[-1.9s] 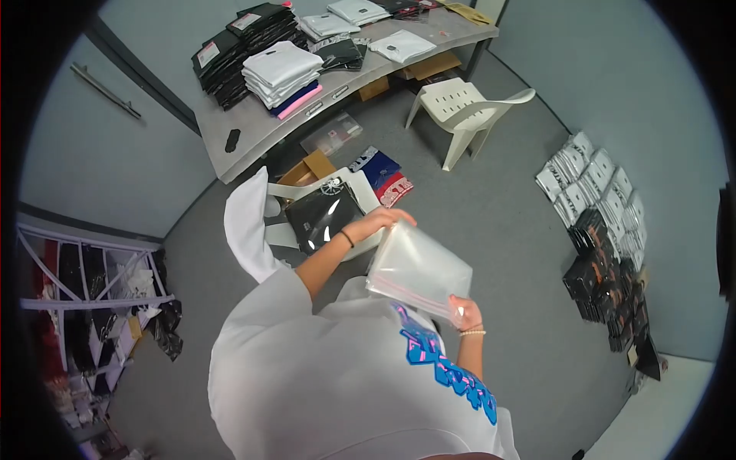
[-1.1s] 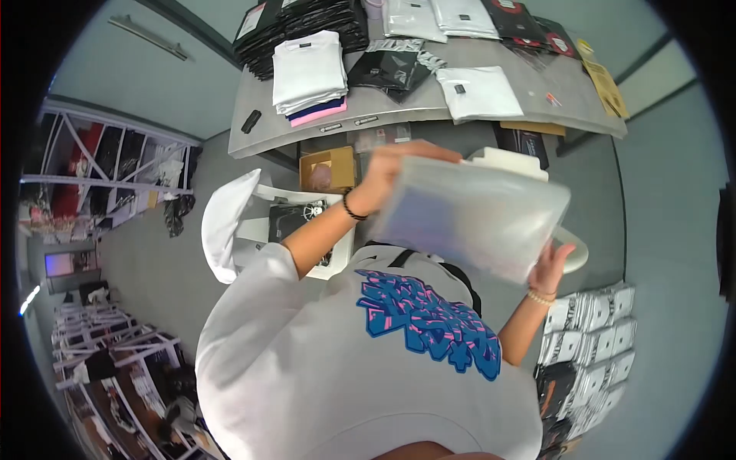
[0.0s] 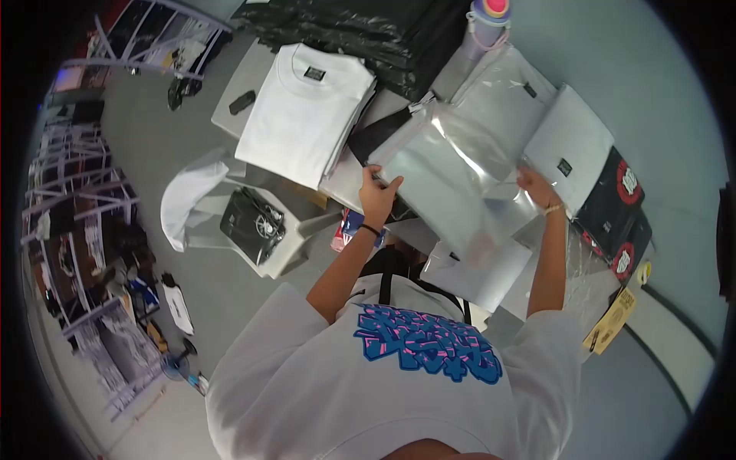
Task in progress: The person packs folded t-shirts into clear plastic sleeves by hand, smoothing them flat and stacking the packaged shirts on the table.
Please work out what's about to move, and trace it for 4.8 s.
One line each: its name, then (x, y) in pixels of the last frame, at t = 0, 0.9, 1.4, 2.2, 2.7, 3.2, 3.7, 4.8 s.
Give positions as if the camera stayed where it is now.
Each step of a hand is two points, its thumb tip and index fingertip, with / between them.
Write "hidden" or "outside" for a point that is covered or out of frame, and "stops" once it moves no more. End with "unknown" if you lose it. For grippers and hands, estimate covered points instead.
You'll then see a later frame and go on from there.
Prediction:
stack of clear plastic sleeves: (451, 178) (454, 150) stops
single clear plastic sleeve: hidden (407, 234) (404, 268) (355, 259) (328, 247) (322, 268) (340, 208) (348, 211)
folded white t-shirt: (305, 109) (305, 109) (305, 109) (294, 115) (294, 113) (290, 109) (293, 111) (300, 120)
left hand: (400, 179)/(374, 164) (368, 231)/(364, 230) (389, 267)/(383, 257) (348, 278)/(334, 268) (306, 288)/(297, 281) (301, 263)/(292, 259) (322, 175)/(317, 176) (317, 199)/(317, 193)
right hand: (518, 178)/(518, 166) (438, 218)/(438, 206) (405, 253)/(405, 250) (321, 171)/(299, 168) (329, 169)/(300, 166) (310, 156)/(291, 158) (350, 312)/(345, 334) (483, 418)/(486, 443)

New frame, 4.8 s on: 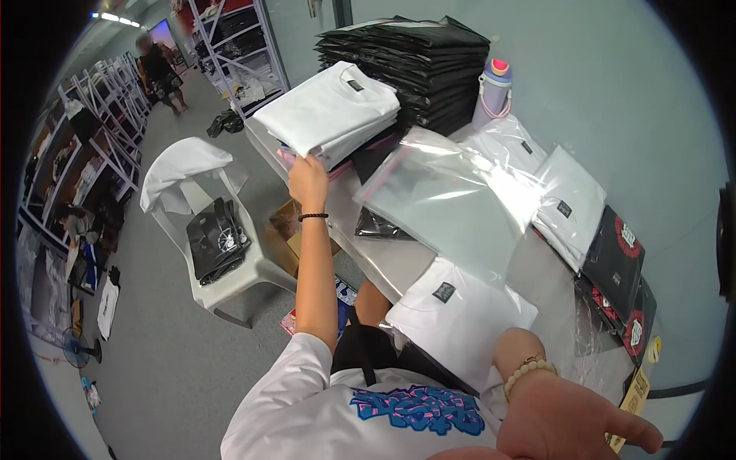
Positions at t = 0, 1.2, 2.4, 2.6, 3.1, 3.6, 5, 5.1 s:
single clear plastic sleeve: (328, 195) (319, 227) (267, 373) (292, 329) (299, 277) (268, 247) (313, 300) (309, 302)
folded white t-shirt: (325, 107) (301, 121) (283, 407) (333, 380) (411, 293) (364, 366) (319, 377) (329, 375)
left hand: (307, 154)/(307, 162) (275, 171)/(284, 176) (252, 393)/(281, 358) (334, 368)/(313, 320) (294, 267)/(296, 242) (314, 255)/(311, 240) (291, 325)/(296, 310) (287, 321)/(291, 307)

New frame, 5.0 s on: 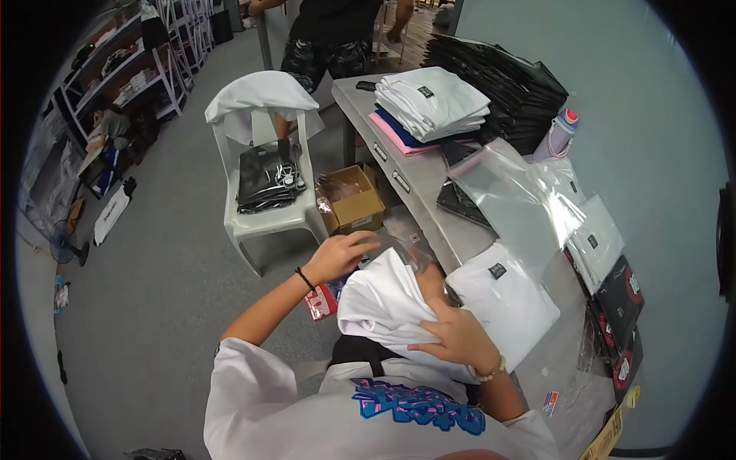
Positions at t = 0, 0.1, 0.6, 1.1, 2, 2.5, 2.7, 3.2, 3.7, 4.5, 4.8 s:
single clear plastic sleeve: (397, 239) (394, 239) (406, 251) (422, 265) (390, 281) (403, 311) (387, 301) (407, 318) (410, 301) (460, 302) (446, 316)
folded white t-shirt: (391, 308) (395, 312) (400, 318) (428, 320) (394, 308) (403, 313) (387, 301) (407, 318) (410, 303) (461, 307) (448, 319)
left hand: (362, 259)/(378, 243) (361, 253)/(377, 238) (376, 257)/(389, 240) (370, 281)/(398, 266) (361, 267)/(370, 273) (366, 309)/(355, 294) (347, 288)/(342, 272) (336, 313)/(338, 292) (396, 249)/(412, 243) (403, 284)/(398, 238) (376, 308)/(386, 273)
right hand: (411, 353)/(423, 328) (414, 354)/(427, 331) (424, 352)/(434, 329) (425, 327)/(441, 326) (420, 272)/(436, 262) (438, 346)/(444, 315) (436, 300)/(433, 284) (512, 286)/(514, 287) (415, 252)/(409, 242) (645, 366)/(658, 361) (594, 410)/(604, 405)

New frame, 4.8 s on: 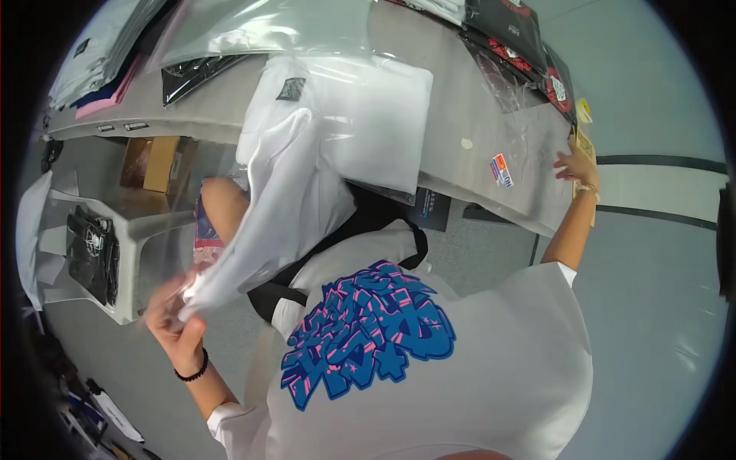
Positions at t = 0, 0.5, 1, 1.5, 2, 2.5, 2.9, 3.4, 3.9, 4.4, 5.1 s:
single clear plastic sleeve: (270, 219) (271, 239) (256, 300) (248, 283) (249, 287) (249, 281) (248, 273) (238, 240) (324, 111) (406, 108) (421, 70)
folded white t-shirt: (276, 219) (282, 238) (259, 297) (248, 283) (249, 287) (249, 281) (248, 273) (238, 240) (324, 111) (406, 108) (421, 70)
left hand: (193, 332)/(173, 264) (203, 345)/(196, 312) (225, 373)/(207, 354) (181, 351)/(194, 336) (179, 347)/(178, 327) (174, 333)/(167, 363) (191, 320)/(153, 333) (175, 297)/(180, 278) (209, 56)/(218, 66) (410, 72)/(394, 31) (436, 86)/(425, 47)
right hand: (559, 153)/(565, 140) (578, 146)/(583, 136) (365, 261)/(338, 211) (405, 165)/(359, 199) (359, 187)/(336, 182) (373, 172)/(375, 161) (364, 156)/(369, 152) (331, 131)/(336, 104) (489, 61)/(483, 65) (484, 56)/(481, 69) (419, 109)/(446, 76)

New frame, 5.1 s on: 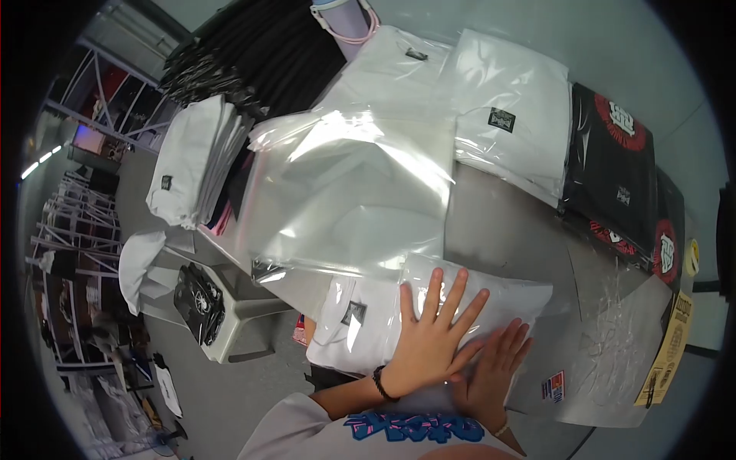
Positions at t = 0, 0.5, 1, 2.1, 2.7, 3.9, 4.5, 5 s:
single clear plastic sleeve: (471, 322) (469, 329) (466, 325) (465, 328) (464, 328) (467, 314) (389, 425) (304, 408)
folded white t-shirt: (471, 322) (469, 329) (466, 325) (465, 328) (464, 328) (467, 314) (389, 425) (304, 408)
left hand: (482, 342)/(483, 291) (478, 342)/(474, 294) (477, 340)/(473, 292) (484, 331)/(478, 297) (482, 330)/(474, 298) (411, 371)/(377, 338) outside outside/(182, 433)
right hand: (450, 372)/(500, 328) (443, 379)/(494, 333) (442, 381)/(491, 330) (441, 377)/(489, 322) (449, 371)/(487, 321) (544, 327)/(560, 303) outside outside/(282, 452)

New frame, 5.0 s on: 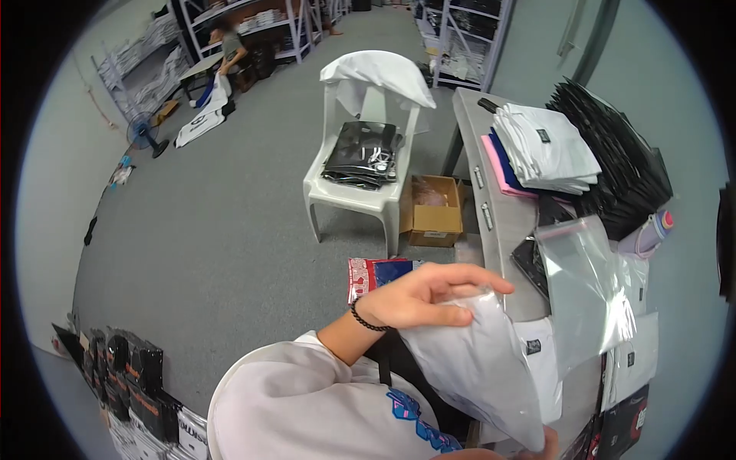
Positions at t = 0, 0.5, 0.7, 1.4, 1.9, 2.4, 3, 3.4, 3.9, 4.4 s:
single clear plastic sleeve: (477, 362) (554, 373) (644, 451) (631, 419) stops
folded white t-shirt: (477, 362) (554, 373) (644, 451) (631, 419) stops
left hand: (470, 326)/(504, 286) outside/(592, 439) outside (656, 408)/(644, 457) (640, 382)/(651, 391) (609, 415)/(635, 393) (615, 402)/(633, 381) (623, 406)/(634, 387) (623, 413)/(629, 398) (635, 385)/(634, 377)
right hand: (521, 434)/(580, 389) (590, 431)/(598, 427) unknown

